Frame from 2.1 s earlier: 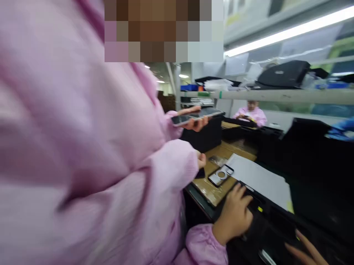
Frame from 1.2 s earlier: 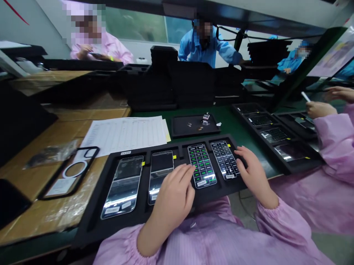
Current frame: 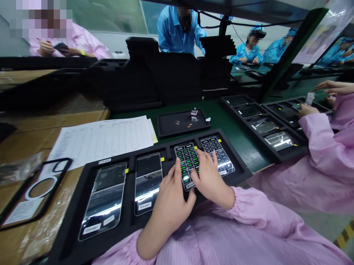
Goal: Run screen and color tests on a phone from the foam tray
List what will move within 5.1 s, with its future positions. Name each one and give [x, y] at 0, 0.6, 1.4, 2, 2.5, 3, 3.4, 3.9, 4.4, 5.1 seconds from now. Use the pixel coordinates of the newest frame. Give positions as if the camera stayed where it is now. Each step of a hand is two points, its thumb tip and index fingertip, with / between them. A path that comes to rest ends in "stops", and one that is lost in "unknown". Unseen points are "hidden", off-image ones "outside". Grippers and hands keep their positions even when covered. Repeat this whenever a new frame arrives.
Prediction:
smartphone with yellow tab and white barcode label: [217, 155] [217, 155] [217, 155] [217, 155] [183, 109] [121, 125] [130, 118] [131, 117] [131, 118] [132, 119]
left hand: [190, 186]/[179, 158] [190, 188]/[179, 160] [189, 187]/[178, 160] [186, 183]/[180, 162] [147, 167]/[143, 137] unknown
right hand: [195, 167]/[195, 151] [198, 166]/[193, 155] [218, 162]/[214, 152] unknown

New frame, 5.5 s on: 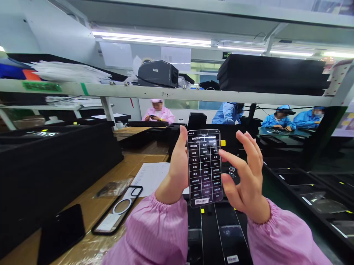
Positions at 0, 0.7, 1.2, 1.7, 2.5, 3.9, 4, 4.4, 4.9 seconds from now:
smartphone with yellow tab and white barcode label: [205, 167] [207, 168] [207, 174] [211, 182] [213, 182] [210, 199] [210, 199] [213, 206] [218, 216]
left hand: [184, 127]/[220, 135] [189, 128]/[223, 135] [188, 137]/[217, 149] [206, 187]/[209, 169] [214, 188]/[203, 169] [204, 181]/[211, 179] [204, 180]/[211, 179] [210, 184]/[212, 183] [212, 189]/[217, 191]
right hand: [223, 175]/[216, 154] [215, 171]/[208, 149] [219, 162]/[207, 163] [225, 195]/[212, 176] [217, 181]/[210, 182] [212, 191]/[209, 196] [214, 189]/[212, 198] [214, 183]/[216, 182] [218, 179]/[217, 179]

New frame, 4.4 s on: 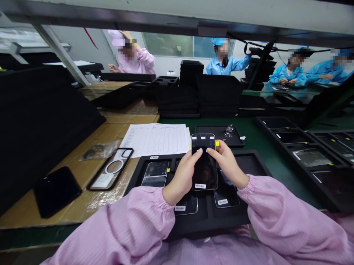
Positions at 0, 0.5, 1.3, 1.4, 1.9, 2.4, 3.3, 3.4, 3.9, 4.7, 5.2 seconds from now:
smartphone with yellow tab and white barcode label: [205, 162] [210, 169] [206, 166] [202, 160] [200, 155] [207, 164] [200, 160] [198, 158] [193, 157] [209, 198] [216, 246]
left hand: [203, 148]/[205, 146] [205, 152]/[210, 153] [192, 143]/[206, 145] [188, 141]/[204, 143] [186, 140]/[204, 139] [195, 146]/[206, 140] [186, 141]/[197, 134] [185, 139]/[197, 133] [175, 139]/[193, 132] [183, 162]/[217, 163] [191, 194]/[229, 199]
right hand: [207, 147]/[209, 144] [212, 142]/[211, 142] [219, 143]/[213, 137] [215, 148]/[209, 142] [212, 149]/[208, 142] [209, 153]/[203, 140] [213, 150]/[207, 134] [212, 153]/[204, 138] [220, 204]/[209, 180] outside/[188, 205] [235, 203]/[218, 170]

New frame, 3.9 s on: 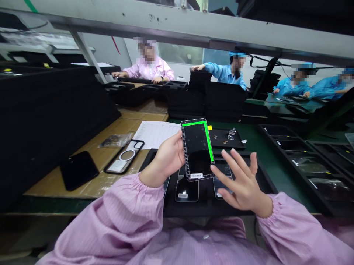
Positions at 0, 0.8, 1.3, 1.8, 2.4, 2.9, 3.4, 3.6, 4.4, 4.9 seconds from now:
smartphone with yellow tab and white barcode label: [198, 149] [210, 182] [214, 218] [208, 210] [194, 186] [195, 189] [201, 197] [197, 188] [197, 191] [191, 184]
left hand: [184, 132]/[200, 128] [191, 150]/[219, 154] [196, 176]/[227, 184] [187, 178]/[214, 176] [173, 175]/[192, 166] [175, 177]/[192, 166] [183, 184]/[203, 172] [180, 177]/[198, 165] [180, 177]/[199, 166] [170, 172]/[189, 160]
right hand: [219, 188]/[211, 166] [201, 229]/[193, 184] [232, 181]/[220, 157] [207, 229]/[197, 197] [226, 252]/[210, 229] [232, 226]/[219, 206] [212, 193]/[208, 169] [205, 228]/[196, 203] [201, 212]/[195, 185] [226, 229]/[212, 204]

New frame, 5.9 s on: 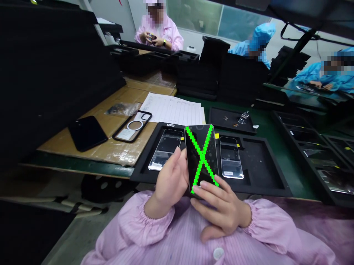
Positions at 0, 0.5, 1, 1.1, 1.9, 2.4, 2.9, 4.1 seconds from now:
smartphone with yellow tab and white barcode label: [203, 160] [207, 165] [208, 167] [206, 165] stops
left hand: [182, 144]/[202, 136] [189, 150]/[209, 143] [187, 152]/[209, 149] [185, 152]/[207, 149] [188, 152]/[207, 146] stops
right hand: [203, 239]/[193, 203] [226, 165]/[221, 145] [228, 191]/[218, 175] [225, 210]/[211, 194] [214, 233]/[200, 203] [214, 228]/[200, 201] [214, 227]/[201, 201] [216, 232]/[204, 204]

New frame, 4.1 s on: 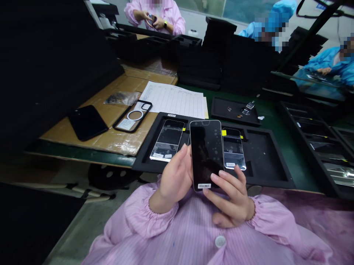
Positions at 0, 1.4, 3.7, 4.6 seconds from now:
smartphone with yellow tab and white barcode label: [207, 155] [206, 154] [254, 156] hidden
left hand: [190, 141]/[209, 134] [188, 141]/[206, 134] [241, 130]/[251, 128] unknown
right hand: [217, 221]/[205, 194] [224, 237]/[209, 204] unknown

